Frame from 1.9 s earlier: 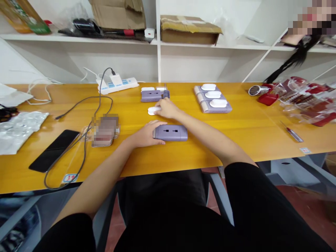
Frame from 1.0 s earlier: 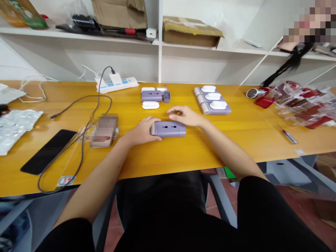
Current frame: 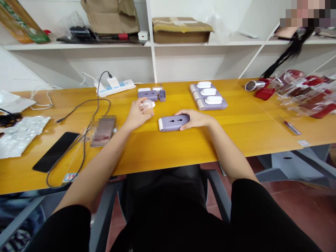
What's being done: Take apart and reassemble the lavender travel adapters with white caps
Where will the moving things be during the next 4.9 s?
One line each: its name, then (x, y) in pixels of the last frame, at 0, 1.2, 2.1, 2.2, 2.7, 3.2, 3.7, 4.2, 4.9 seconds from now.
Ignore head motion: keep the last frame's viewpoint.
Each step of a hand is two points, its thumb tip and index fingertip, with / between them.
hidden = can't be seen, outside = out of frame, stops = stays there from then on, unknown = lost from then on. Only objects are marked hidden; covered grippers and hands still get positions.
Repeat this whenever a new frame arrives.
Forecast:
lavender adapter body: (173, 123) (170, 121) (172, 123) (172, 123) (172, 123) (175, 125) (181, 132) stops
translucent pinkish cover: (148, 108) (162, 104) stops
small white roller insert: (160, 125) (158, 122) (164, 123) (164, 123) (165, 123) (165, 123) (157, 108) (164, 100) (162, 103)
lavender end cap: (187, 120) (184, 118) hidden hidden hidden hidden (195, 133) stops
left hand: (153, 114)/(149, 100) (158, 120)/(157, 118) (169, 130)/(165, 122) (168, 130)/(165, 122) (169, 130)/(165, 123) (169, 130)/(166, 122) (159, 109)/(160, 104) (162, 102)/(166, 102) (165, 110)/(166, 110)
right hand: (180, 131)/(174, 117) (175, 129)/(171, 113) (165, 129)/(166, 124) (165, 129)/(167, 124) (165, 129)/(167, 124) (164, 129)/(166, 123) (166, 125)/(167, 121) (167, 125)/(171, 125) (171, 120)/(171, 119)

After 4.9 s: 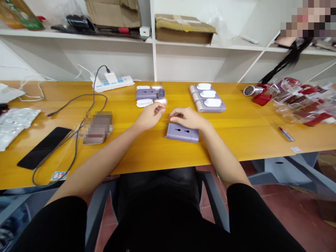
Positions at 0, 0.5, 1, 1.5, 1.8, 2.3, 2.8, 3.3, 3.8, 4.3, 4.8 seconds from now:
lavender adapter body: (181, 132) (175, 130) (161, 124) (156, 122) (156, 121) (149, 120) (148, 127) (155, 135) stops
lavender end cap: (195, 135) (190, 133) (174, 124) (169, 121) (169, 121) (175, 119) (186, 112) (177, 113) (169, 116) (169, 115) (170, 112)
thin metal spring: hidden hidden hidden hidden hidden (167, 119) (171, 117) (161, 118) (157, 117) (154, 114) (150, 108)
left hand: (164, 110)/(165, 110) (168, 139)/(170, 123) (158, 135)/(159, 113) (155, 130)/(155, 113) (155, 130)/(155, 113) (152, 129)/(149, 111) (150, 135)/(149, 122) (155, 124)/(150, 119) (152, 119)/(153, 119) (147, 112)/(146, 124) (143, 106)/(143, 115)
right hand: (170, 120)/(170, 119) (175, 128)/(176, 125) (167, 129)/(167, 118) (168, 125)/(164, 115) (170, 124)/(164, 114) (175, 120)/(170, 112) (185, 111)/(181, 106) (176, 110)/(175, 107) (170, 115)/(168, 109) (168, 122)/(169, 108) (168, 117)/(172, 109)

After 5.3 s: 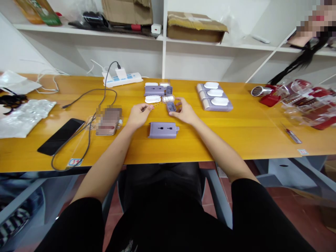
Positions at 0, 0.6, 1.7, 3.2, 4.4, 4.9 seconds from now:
lavender adapter body: (163, 130) (163, 130) (163, 130) (163, 130) (155, 118) (152, 109)
left hand: (154, 104)/(152, 110) (155, 108)/(153, 111) (159, 114)/(158, 109) (160, 118)/(160, 115) (155, 126)/(155, 112) (151, 115)/(148, 104)
right hand: (170, 114)/(174, 100) (172, 111)/(173, 100) (168, 102)/(171, 100) (170, 111)/(169, 102) stops

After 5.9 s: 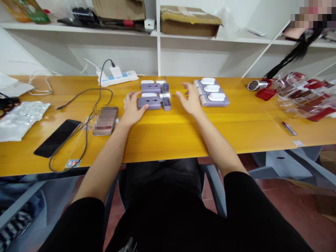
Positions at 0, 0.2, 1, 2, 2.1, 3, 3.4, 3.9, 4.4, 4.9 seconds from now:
lavender adapter body: (216, 102) (212, 102) (178, 127) (180, 137) (180, 137) (175, 127) (174, 126) (174, 128) stops
white oval cap: (216, 97) (209, 101) (177, 121) (157, 115) (151, 117) (148, 113) stops
translucent pinkish cover: (203, 100) (203, 100) (163, 126) (162, 133) (163, 133) (158, 126) (157, 126) (157, 128) (160, 130) (160, 130)
left hand: (149, 106)/(142, 93) (148, 103)/(139, 90) (173, 139)/(175, 116) (172, 147)/(179, 127) (171, 147)/(179, 127) (164, 138)/(168, 118) (164, 138)/(167, 118) (164, 141)/(167, 121) (167, 143)/(170, 123) (168, 143)/(170, 124)
right hand: (176, 93)/(180, 84) (206, 83)/(210, 78) (177, 125)/(174, 120) (163, 117)/(161, 115) (156, 117)/(155, 115) (178, 124)/(175, 118) (176, 134)/(170, 122) (178, 136)/(173, 124) (182, 136)/(176, 126) (181, 134)/(174, 124)

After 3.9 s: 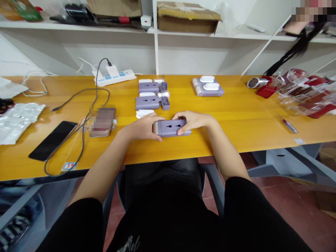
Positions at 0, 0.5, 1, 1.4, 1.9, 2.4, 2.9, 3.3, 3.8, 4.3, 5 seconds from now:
lavender adapter body: (173, 128) (175, 130) (176, 128) (178, 130) (188, 125) (182, 131) (181, 130) (182, 130) (182, 129) (183, 125) (180, 124)
translucent pinkish cover: (156, 128) (159, 130) (159, 130) (162, 131) (166, 123) (163, 118) (167, 113) stops
small white roller insert: hidden hidden hidden hidden (173, 126) (166, 136) (166, 136) (166, 136) (166, 134) (167, 126) (170, 126)
left hand: (162, 141)/(166, 121) (165, 143)/(169, 123) (167, 144)/(168, 124) (168, 143)/(171, 123) (166, 132)/(172, 113) (157, 124)/(171, 117) (162, 115)/(167, 115) (161, 114)/(163, 113) (162, 117)/(164, 116) (172, 129)/(166, 123) (175, 134)/(169, 122)
right hand: (177, 136)/(172, 124) (181, 136)/(175, 126) (180, 133)/(173, 123) (180, 137)/(176, 127) (193, 130)/(187, 121) (185, 137)/(175, 125) (186, 137)/(176, 126) (185, 136)/(175, 126) (184, 134)/(177, 125) (184, 130)/(181, 118) (175, 131)/(171, 125)

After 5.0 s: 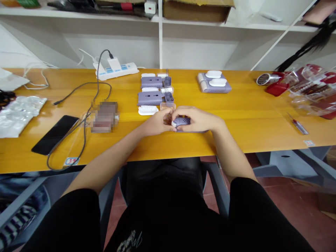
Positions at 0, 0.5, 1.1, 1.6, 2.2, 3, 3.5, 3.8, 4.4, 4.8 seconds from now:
lavender adapter body: (184, 122) (191, 126) (193, 132) (192, 132) (192, 132) (172, 127) (169, 125) (168, 126) (167, 128) (167, 128)
small white roller insert: (174, 125) (171, 124) (168, 103) (170, 106) (167, 108) stops
left hand: (179, 133)/(172, 120) (173, 127)/(172, 118) (164, 106)/(171, 100) (166, 107)/(174, 104) (175, 134)/(178, 117) (165, 142)/(170, 119) (165, 131)/(161, 125) (164, 132)/(160, 126) stops
right hand: (179, 129)/(174, 123) (179, 127)/(178, 118) (177, 127)/(177, 123) (177, 127)/(176, 124) (188, 132)/(184, 121) (183, 127)/(181, 120) (181, 129)/(176, 117) (181, 130)/(174, 117) (179, 128)/(171, 119) (180, 127)/(170, 118)

